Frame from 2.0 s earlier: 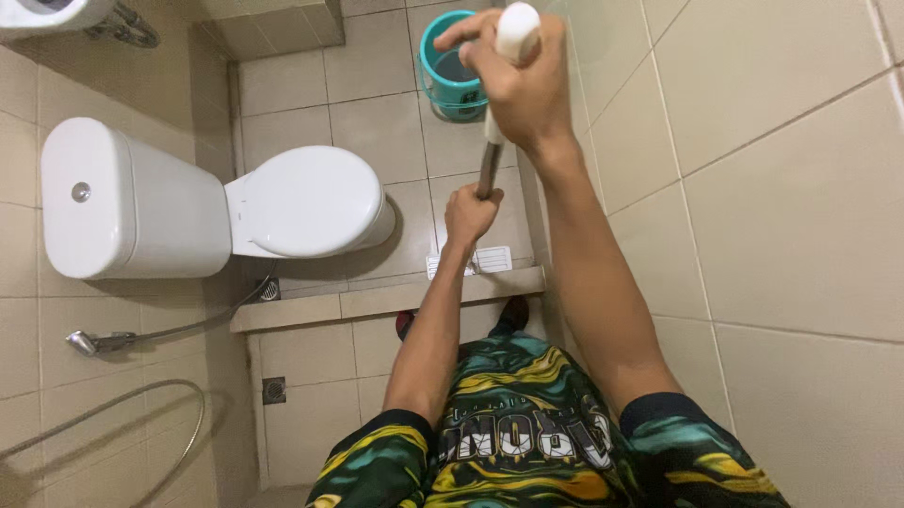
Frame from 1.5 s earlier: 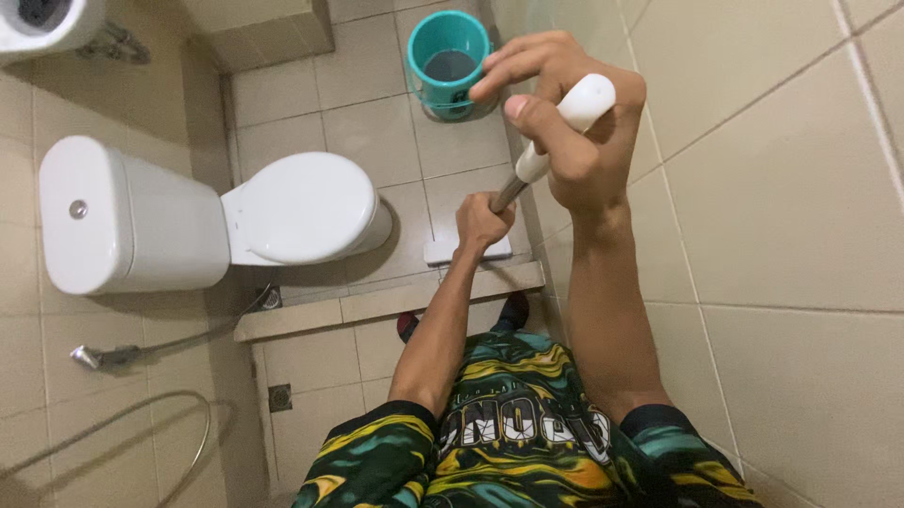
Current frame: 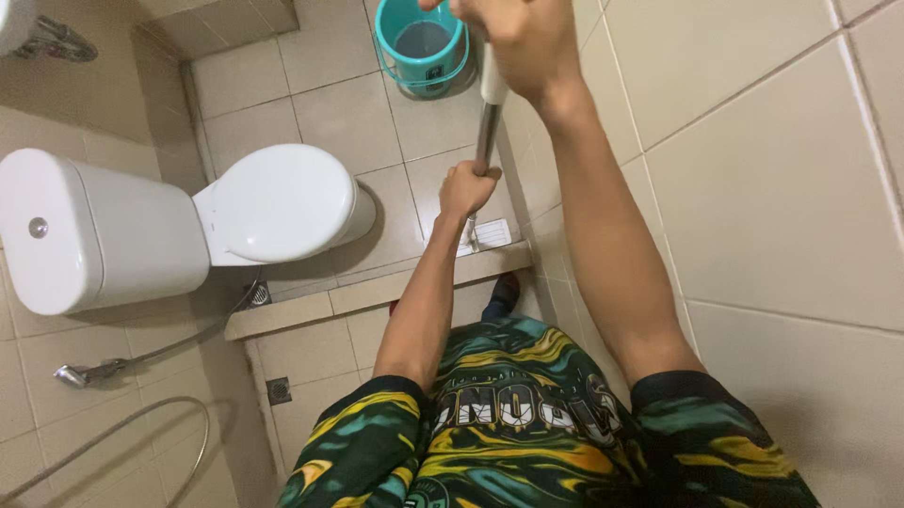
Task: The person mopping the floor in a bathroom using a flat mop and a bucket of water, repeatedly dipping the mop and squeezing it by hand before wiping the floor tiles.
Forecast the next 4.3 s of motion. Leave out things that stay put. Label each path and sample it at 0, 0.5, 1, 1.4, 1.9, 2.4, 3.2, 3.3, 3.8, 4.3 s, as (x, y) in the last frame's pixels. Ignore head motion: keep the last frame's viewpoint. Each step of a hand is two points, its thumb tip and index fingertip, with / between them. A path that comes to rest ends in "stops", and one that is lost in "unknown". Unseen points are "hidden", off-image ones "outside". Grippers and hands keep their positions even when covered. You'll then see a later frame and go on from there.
white flat mop with metal handle: (484, 150) (514, 165) (469, 183) (409, 197) (364, 197) (285, 177) (182, 214) (175, 220) (215, 233) (274, 241)
left hand: (498, 174)/(491, 181) (524, 179)/(513, 191) (488, 193)/(478, 205) (442, 201)/(435, 212) (404, 204)/(398, 212) (348, 189)/(345, 200) (261, 220)/(260, 227) (255, 224)/(253, 233) (286, 226)/(287, 230) (329, 230)/(325, 233)
right hand: (466, 2)/(443, 9) (513, 43)/(520, 55) (430, 116)/(463, 134) (334, 148)/(368, 155) (270, 148)/(301, 153) (139, 120)/(165, 120) outside/(19, 169) outside/(17, 184) (45, 220)/(61, 198) (225, 225)/(224, 212)

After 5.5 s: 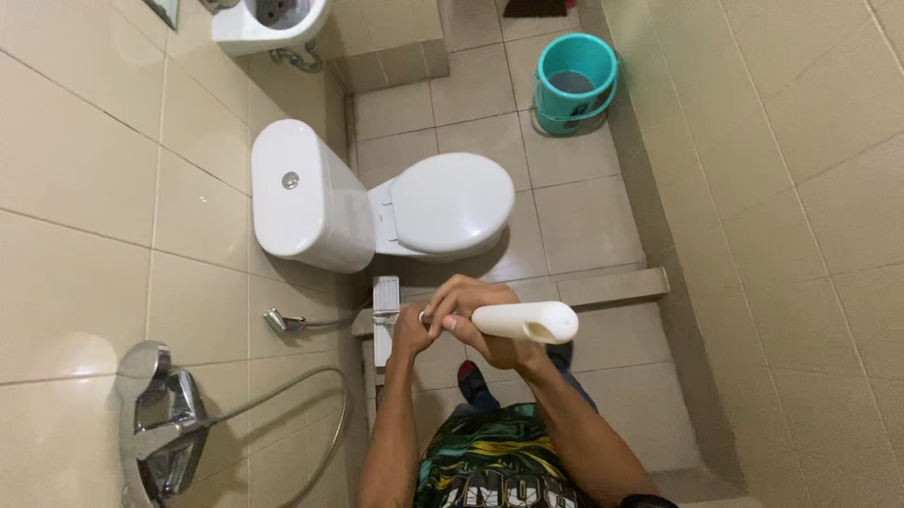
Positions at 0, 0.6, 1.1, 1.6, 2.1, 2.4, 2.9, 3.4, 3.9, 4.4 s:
white flat mop with metal handle: (428, 317) (580, 286) (710, 254) (654, 292) (527, 367) (505, 386) (583, 384) (670, 395) (603, 430) (520, 448)
left hand: (448, 319)/(439, 315) (573, 288)/(567, 282) (664, 265)/(654, 268) (611, 294)/(603, 296) (499, 363)/(493, 367) (481, 385)/(478, 385) (533, 373)/(528, 369) (609, 379)/(599, 378) (549, 406)/(546, 401) (498, 413)/(489, 410)
right hand: (446, 320)/(466, 338) (673, 269)/(652, 278) (869, 224)/(857, 237) (846, 278)/(845, 285) (637, 355)/(648, 364) (602, 393)/(615, 402) (748, 413)/(764, 427) (900, 435)/outside (816, 490)/(806, 497) outside

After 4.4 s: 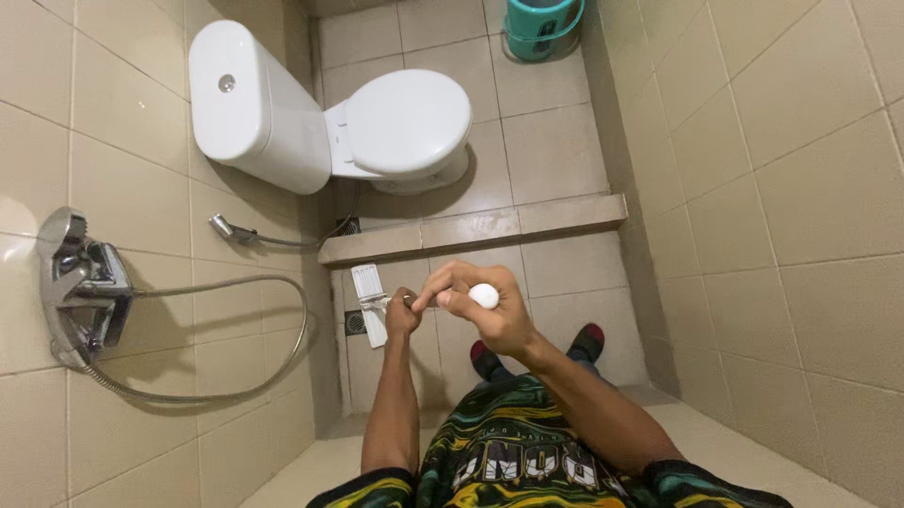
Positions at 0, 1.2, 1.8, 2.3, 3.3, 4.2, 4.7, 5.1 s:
white flat mop with metal handle: (412, 301) (662, 271) (487, 308) (477, 308) (670, 304) (431, 331) (500, 317) (640, 306)
left hand: (421, 298)/(414, 297) (618, 277)/(611, 275) (472, 303)/(467, 301) (483, 303)/(475, 298) (619, 304)/(617, 297) (444, 311)/(439, 305) (528, 303)/(518, 285) (606, 299)/(594, 288)
right hand: (446, 301)/(443, 315) (882, 221)/(874, 237) (584, 313)/(556, 312) (552, 325)/(530, 332) outside/(903, 343) (492, 361)/(514, 369) (600, 347)/(574, 354) (813, 313)/(799, 326)

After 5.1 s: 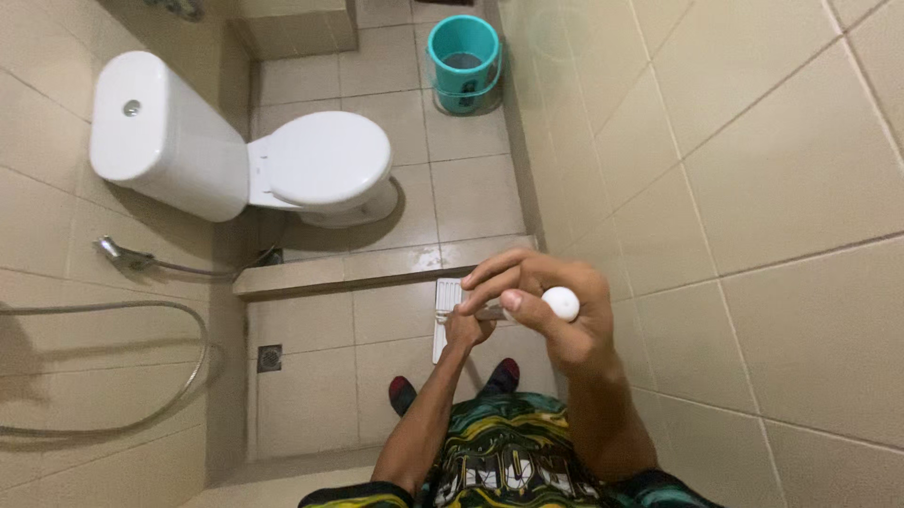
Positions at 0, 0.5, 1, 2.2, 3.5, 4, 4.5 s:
white flat mop with metal handle: (484, 313) (502, 326) (333, 323) (533, 336) (415, 316) (410, 306) (551, 311)
left hand: (491, 315)/(483, 304) (493, 324)/(486, 322) (355, 324)/(344, 317) (546, 334)/(534, 327) (404, 320)/(402, 315) (417, 303)/(408, 299) (538, 318)/(522, 315)
right hand: (513, 298)/(510, 311) (603, 370)/(589, 384) (348, 326)/(364, 348) (687, 372)/(642, 380) (470, 295)/(444, 301) (465, 276)/(440, 284) (687, 282)/(658, 294)

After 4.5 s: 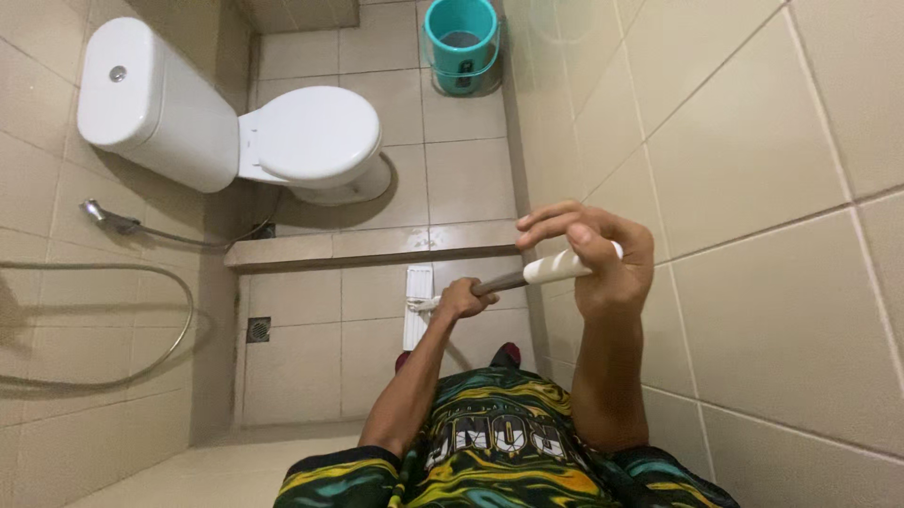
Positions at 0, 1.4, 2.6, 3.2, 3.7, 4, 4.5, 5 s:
white flat mop with metal handle: (493, 285) (339, 263) (519, 279) (489, 281) (363, 257) (391, 262) (511, 269) (527, 281)
left hand: (496, 299)/(482, 297) (347, 272)/(349, 269) (515, 286)/(510, 286) (488, 295)/(480, 292) (379, 271)/(375, 271) (406, 276)/(399, 276) (517, 284)/(510, 281) (521, 294)/(520, 291)
right hand: (578, 239)/(555, 252) (369, 217)/(371, 233) (617, 245)/(592, 220) (588, 246)/(582, 258) (382, 222)/(377, 237) (410, 225)/(423, 244) (572, 237)/(576, 253) (600, 270)/(601, 283)

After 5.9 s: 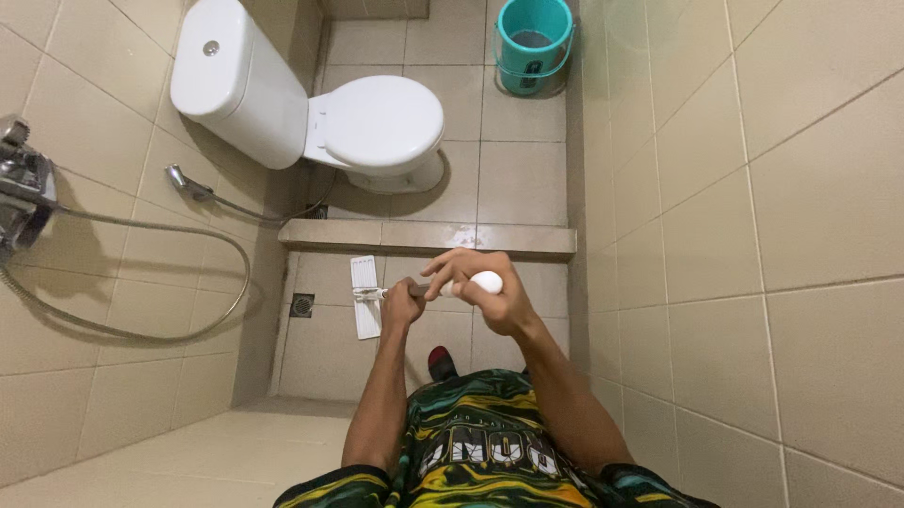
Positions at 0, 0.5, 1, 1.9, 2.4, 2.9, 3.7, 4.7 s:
white flat mop with metal handle: (421, 291) (506, 302) (614, 333) (455, 279) (386, 227) (447, 231) (634, 261) (370, 265)
left hand: (421, 291)/(416, 290) (495, 304)/(492, 300) (590, 332)/(579, 331) (442, 278)/(436, 280) (382, 235)/(378, 229) (442, 239)/(434, 230) (607, 265)/(595, 262) (367, 278)/(366, 274)
right hand: (462, 294)/(464, 302) (587, 316)/(586, 325) (753, 364)/(722, 363) (694, 309)/(674, 315) (451, 234)/(445, 243) (538, 230)/(517, 233) outside (441, 223)/(438, 236)

